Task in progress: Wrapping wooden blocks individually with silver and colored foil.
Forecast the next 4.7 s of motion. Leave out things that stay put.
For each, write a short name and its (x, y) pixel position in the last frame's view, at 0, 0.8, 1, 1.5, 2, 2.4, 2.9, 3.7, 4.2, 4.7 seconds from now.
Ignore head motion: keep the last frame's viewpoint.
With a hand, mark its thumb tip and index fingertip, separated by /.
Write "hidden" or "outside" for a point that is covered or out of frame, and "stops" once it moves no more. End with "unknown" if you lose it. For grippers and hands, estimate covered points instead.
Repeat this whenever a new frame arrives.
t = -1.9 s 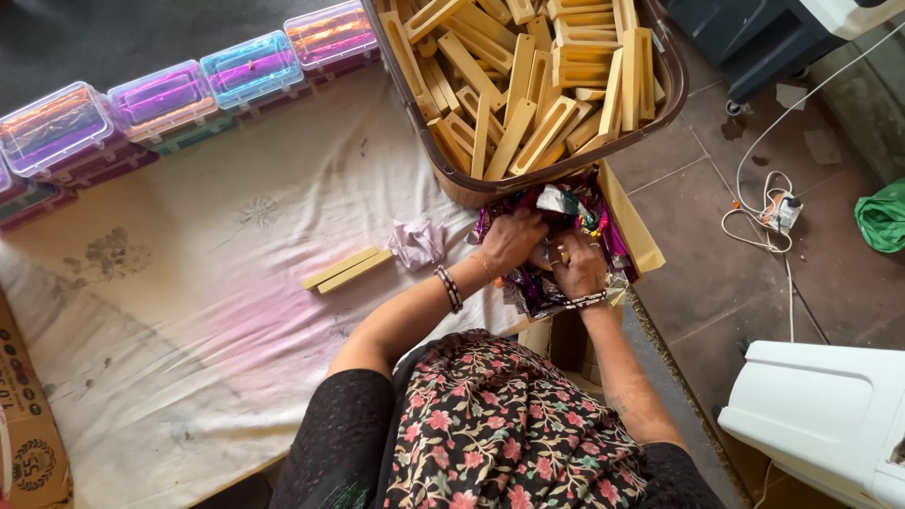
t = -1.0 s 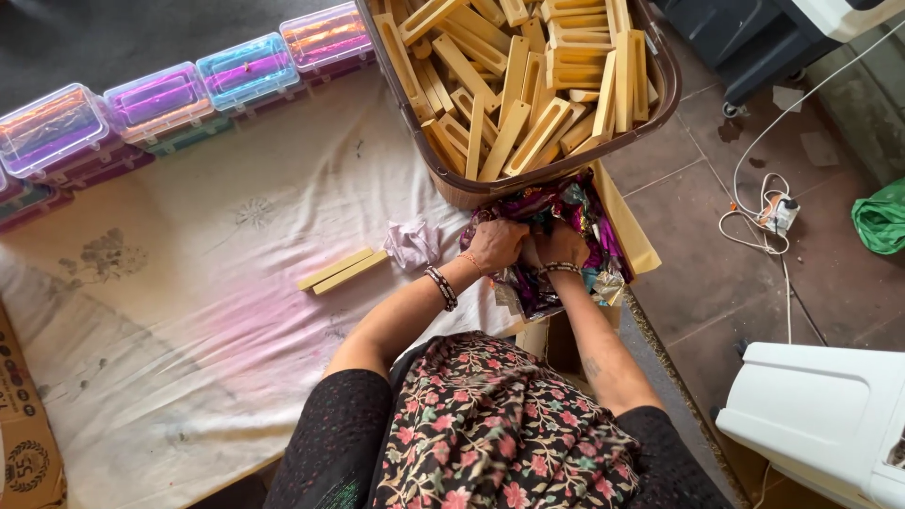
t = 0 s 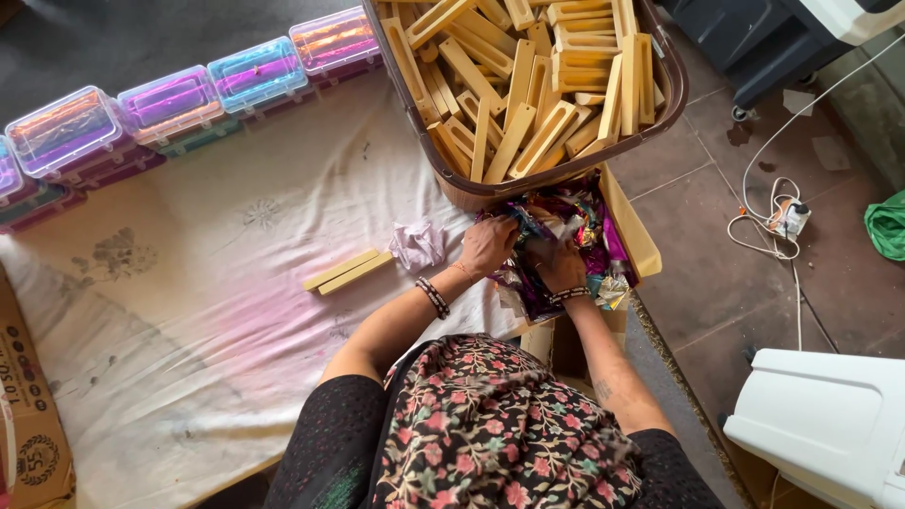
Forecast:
blue and silver foil sheet: (529, 226) (479, 249) (434, 268) (279, 320) (288, 362) (288, 360) (285, 360) (287, 358) (329, 322) (349, 307)
pair of wooden blocks: (349, 270) (349, 270) (349, 270) (349, 270) (349, 270) (346, 288) (353, 278) (370, 276) (392, 258) (387, 274)
heap of colored foil sheets: (564, 249) (570, 259) (568, 262) (549, 265) stops
left hand: (518, 233)/(512, 230) (461, 232)/(473, 234) (419, 251)/(428, 251) (278, 323)/(271, 322) (315, 366)/(290, 346) (317, 364)/(292, 344) (314, 365)/(291, 345) (310, 365)/(287, 345) (356, 329)/(333, 302) (367, 323)/(336, 296)
right hand: (535, 259)/(558, 229) (548, 252)/(550, 240) (525, 265)/(523, 258) (425, 294)/(420, 288) (419, 257)/(420, 242) (366, 284)/(348, 268) (356, 283)/(370, 262) (394, 288)/(403, 267) (406, 269)/(417, 236) (388, 325)/(375, 307)

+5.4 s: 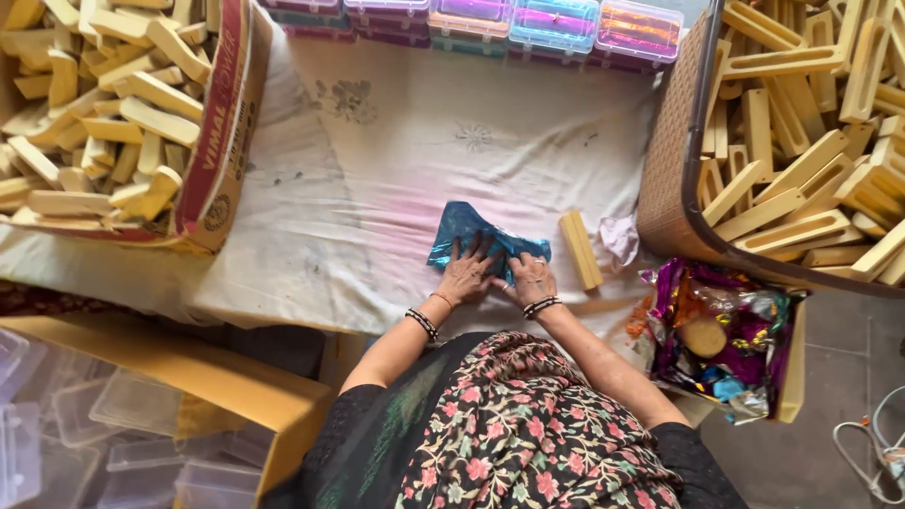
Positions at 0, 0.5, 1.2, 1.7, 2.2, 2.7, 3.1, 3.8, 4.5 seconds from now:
blue and silver foil sheet: (485, 243) (485, 238) (478, 224) (505, 231) (494, 246) (490, 246) (500, 246) (497, 251) (491, 240)
left hand: (497, 276)/(501, 249) (467, 247)/(470, 215) (493, 270)/(503, 241) (484, 225)/(502, 229) (478, 233)/(496, 245) (459, 196)/(475, 208) (482, 232)/(487, 216) (495, 261)/(503, 226) (464, 244)/(495, 231)
right hand: (497, 284)/(510, 257) (495, 280)/(505, 248) (530, 263)/(540, 244) (541, 251)/(542, 245) (541, 244)/(528, 217) (516, 261)/(515, 260) (522, 264)/(527, 260) (526, 244)/(525, 245) (544, 226)/(553, 207)

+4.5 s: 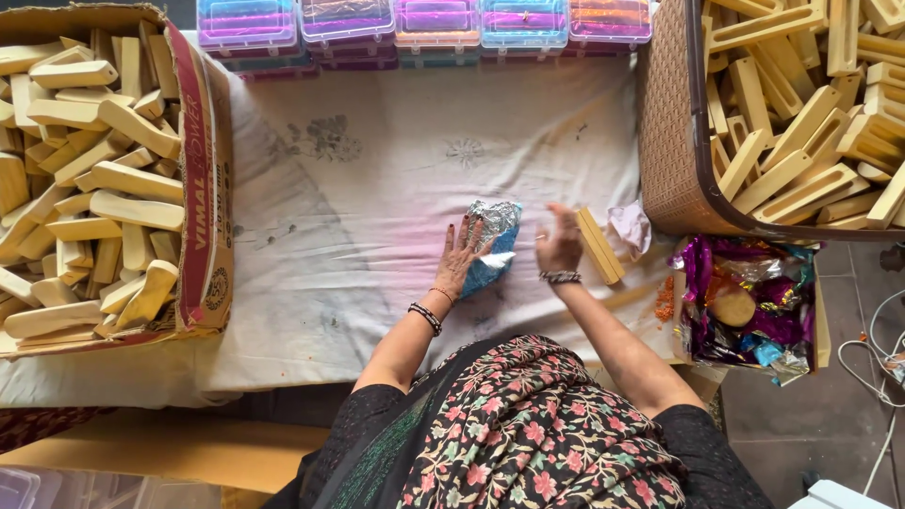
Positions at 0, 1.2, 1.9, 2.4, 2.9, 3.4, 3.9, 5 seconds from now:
blue and silver foil sheet: (491, 246) (505, 258) (503, 263) (502, 255) (504, 252) (500, 239) (495, 234) (500, 229)
pair of wooden blocks: (598, 245) (598, 245) (598, 245) (598, 245) (594, 238) (541, 226) (496, 247) (500, 261)
left hand: (465, 256)/(493, 236) (502, 272)/(523, 245) (486, 222)/(494, 192) (511, 307)/(510, 264) (517, 303)/(515, 256) (509, 291)/(523, 254) (508, 301)/(518, 288) (492, 285)/(494, 247)
right hand: (545, 226)/(552, 205) (525, 285)/(519, 254) (523, 294)/(514, 261) (516, 260)/(509, 233) (578, 251)/(604, 222) (543, 246)/(560, 226) (508, 261)/(507, 236) (512, 274)/(501, 246)

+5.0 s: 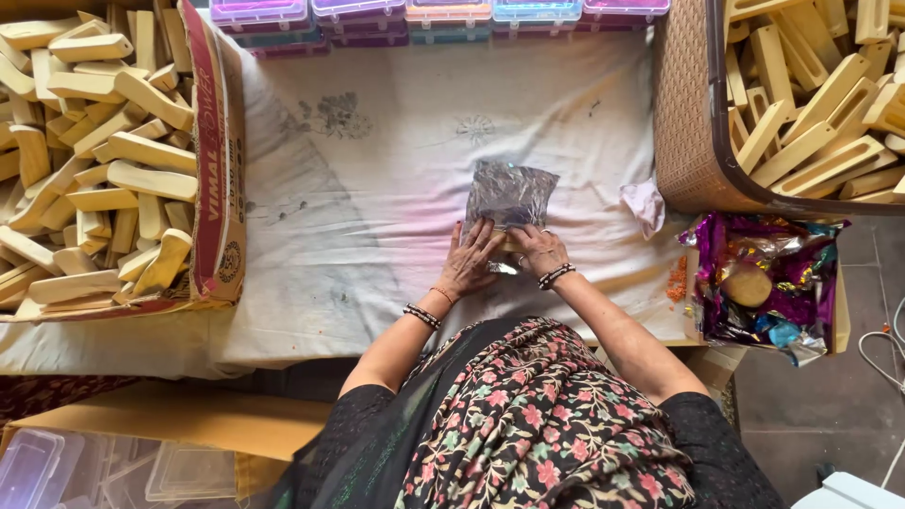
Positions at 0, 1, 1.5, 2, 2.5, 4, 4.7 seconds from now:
blue and silver foil sheet: (509, 212) (506, 203) (514, 195) (522, 190) (512, 193) (511, 196) (510, 206)
pair of wooden blocks: (508, 242) (513, 250) (516, 236) (521, 227) hidden hidden hidden
left hand: (500, 269)/(502, 230) (486, 262)/(493, 244) (494, 244)/(506, 231) (498, 226)/(501, 220) (491, 216)/(489, 212) (500, 219)/(506, 203) (491, 231)/(485, 216)
right hand: (521, 258)/(509, 230) (535, 196)/(540, 197) (535, 224)/(531, 214) (541, 240)/(534, 222) (540, 218)/(543, 220) (533, 232)/(523, 210) (535, 235)/(529, 217)

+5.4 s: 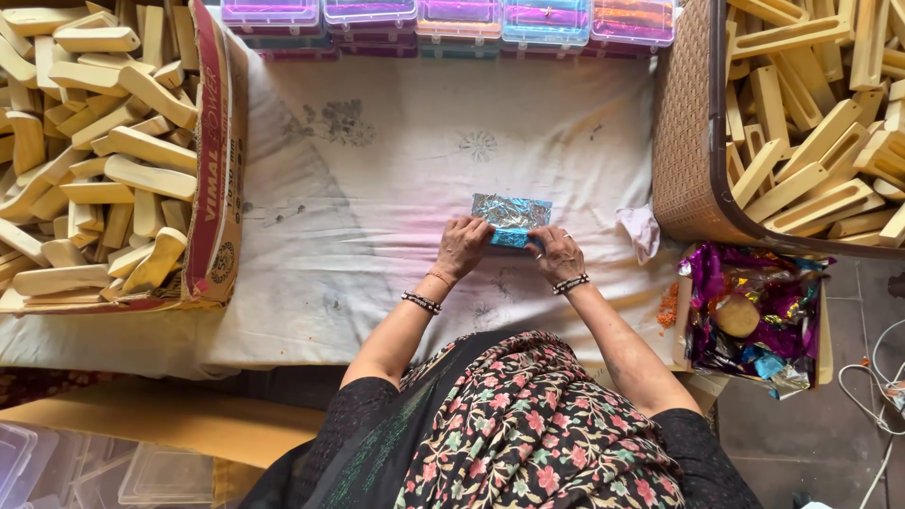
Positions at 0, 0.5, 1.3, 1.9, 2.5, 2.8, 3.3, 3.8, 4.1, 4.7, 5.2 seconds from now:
blue and silver foil sheet: (511, 221) (508, 231) (507, 235) (505, 236) (505, 238) (505, 235) (508, 231) (493, 230) (490, 233) (593, 175) (625, 168)
left hand: (491, 234)/(492, 229) (485, 239)/(492, 226) (484, 239)/(489, 229) (485, 237)/(486, 224) (485, 234)/(481, 223) (485, 230)/(481, 216) (490, 239)/(487, 221) (496, 236)/(493, 227) (495, 234)/(488, 230) (481, 263)/(474, 233) (483, 262)/(477, 231)
right hand: (528, 245)/(530, 232) (533, 246)/(527, 233) (529, 251)/(523, 234) (524, 249)/(527, 232) (531, 240)/(529, 230) (528, 257)/(530, 227) (530, 246)/(520, 249) (519, 254)/(515, 232) (510, 269)/(520, 234) (599, 207)/(617, 190) (621, 192)/(641, 182)

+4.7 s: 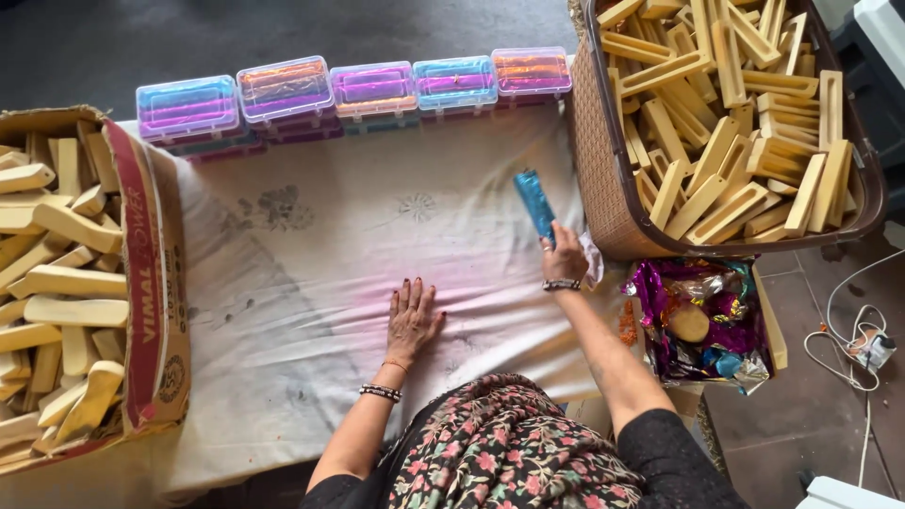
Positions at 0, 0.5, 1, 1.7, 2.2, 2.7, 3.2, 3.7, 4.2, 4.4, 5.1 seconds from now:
blue and silver foil sheet: (536, 205) (565, 193) stops
small pale pink cloth: (591, 262) (591, 262) (591, 262) (591, 262) (591, 262) (591, 262) (591, 262) (543, 301) (538, 292) (532, 287) (513, 272)
slotted wooden block: hidden hidden hidden hidden hidden (500, 263) (496, 295) (493, 293) (497, 299) (521, 289) (487, 293)
slotted wooden block: hidden hidden hidden hidden hidden (515, 263) (489, 309) stops
left hand: (443, 313)/(431, 284) (445, 311)/(433, 283) (443, 310)/(433, 283) (443, 312)/(432, 285) (442, 316)/(432, 289) (437, 317)/(430, 294) (420, 315)/(425, 298) (466, 316)/(463, 302) (471, 310)/(473, 322) (482, 306)/(488, 322) (486, 329)/(486, 319)
right hand: (543, 239)/(555, 220) (562, 219)/(577, 207) (552, 229)/(568, 212) (650, 183)/(719, 160) (656, 175)/(701, 144) (482, 269)/(462, 258) (528, 272)/(533, 256) (545, 308)/(542, 299) (534, 283)/(538, 281) (489, 291)/(488, 292) (525, 241)/(511, 254)

